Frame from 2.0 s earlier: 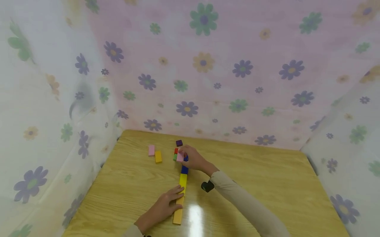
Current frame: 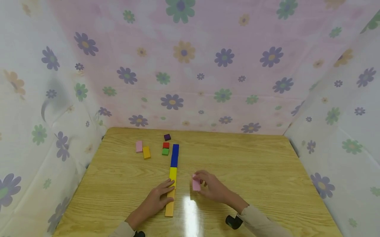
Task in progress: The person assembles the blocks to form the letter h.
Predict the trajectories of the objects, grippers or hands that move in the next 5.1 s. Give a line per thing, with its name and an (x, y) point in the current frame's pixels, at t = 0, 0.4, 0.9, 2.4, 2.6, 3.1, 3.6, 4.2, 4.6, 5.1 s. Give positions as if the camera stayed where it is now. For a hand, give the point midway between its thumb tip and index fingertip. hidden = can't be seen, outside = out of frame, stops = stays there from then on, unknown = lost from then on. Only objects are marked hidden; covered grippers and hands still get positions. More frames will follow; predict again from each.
pink rectangular block: (196, 184) (200, 190) (203, 199) (202, 209) stops
right hand: (198, 185) (201, 191) (205, 202) (204, 212) (204, 213) (204, 213) (207, 194) (199, 174) (192, 167) (180, 160)

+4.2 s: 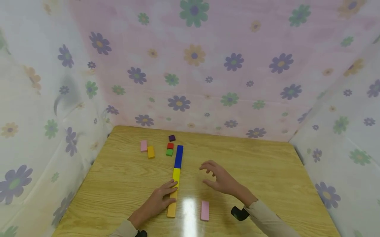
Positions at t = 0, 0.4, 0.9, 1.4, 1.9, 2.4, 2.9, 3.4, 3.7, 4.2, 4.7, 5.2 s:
pink rectangular block: (144, 145) (144, 145) (144, 145) (144, 145) (144, 145) (144, 145) (142, 148) (143, 147) (144, 145) (151, 141) (162, 140) (176, 144)
right hand: (204, 176) (197, 168) (185, 162) (169, 154) (154, 148) (149, 144) (144, 149) (143, 149) (145, 146) (153, 142) (164, 143) (178, 147)

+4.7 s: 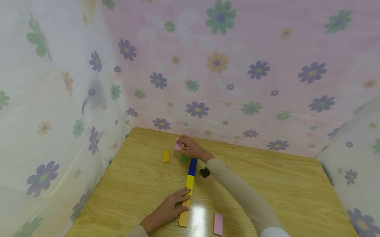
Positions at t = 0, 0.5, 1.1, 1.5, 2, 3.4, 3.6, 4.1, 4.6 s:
pink rectangular block: (178, 145) (192, 150) (203, 161) (212, 169) (220, 178) (223, 204) stops
right hand: (180, 148) (194, 153) (205, 164) (214, 172) (221, 181) (224, 208) (224, 209) (221, 216) (221, 217)

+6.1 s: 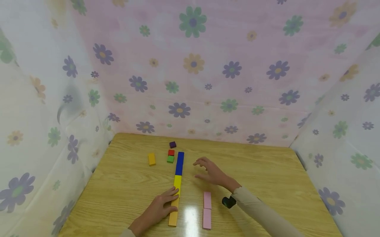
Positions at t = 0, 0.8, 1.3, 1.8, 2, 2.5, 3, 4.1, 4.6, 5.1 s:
orange rectangular block: (152, 159) (152, 159) (152, 159) (152, 159) (152, 161) (155, 161) (157, 155) (181, 158) (187, 163) (190, 169)
right hand: (198, 172) (177, 159) (166, 154) (157, 157) (155, 161) (160, 159) (161, 156) (184, 161) (190, 165) (193, 172)

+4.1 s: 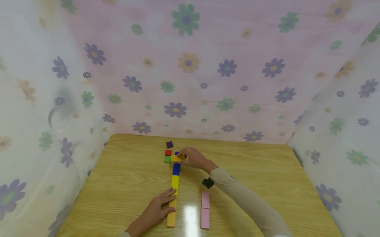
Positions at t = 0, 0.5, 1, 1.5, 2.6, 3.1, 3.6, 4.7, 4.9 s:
orange rectangular block: (178, 159) (183, 163) (187, 170) (188, 176) (185, 180) stops
right hand: (181, 161) (187, 165) (191, 172) (192, 179) (189, 183) (189, 182) (189, 182) (186, 158) (182, 155)

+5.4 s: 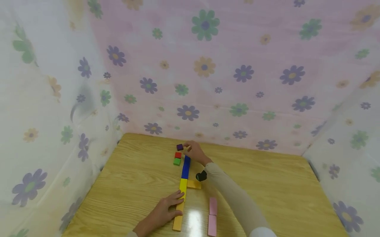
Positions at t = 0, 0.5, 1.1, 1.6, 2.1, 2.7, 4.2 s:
small dark purple block: (180, 147) (180, 147) (179, 147) (178, 143) (183, 151) (194, 161) (206, 184)
right hand: (186, 150) (185, 147) (183, 147) (181, 144) (186, 152) (198, 163) (211, 185)

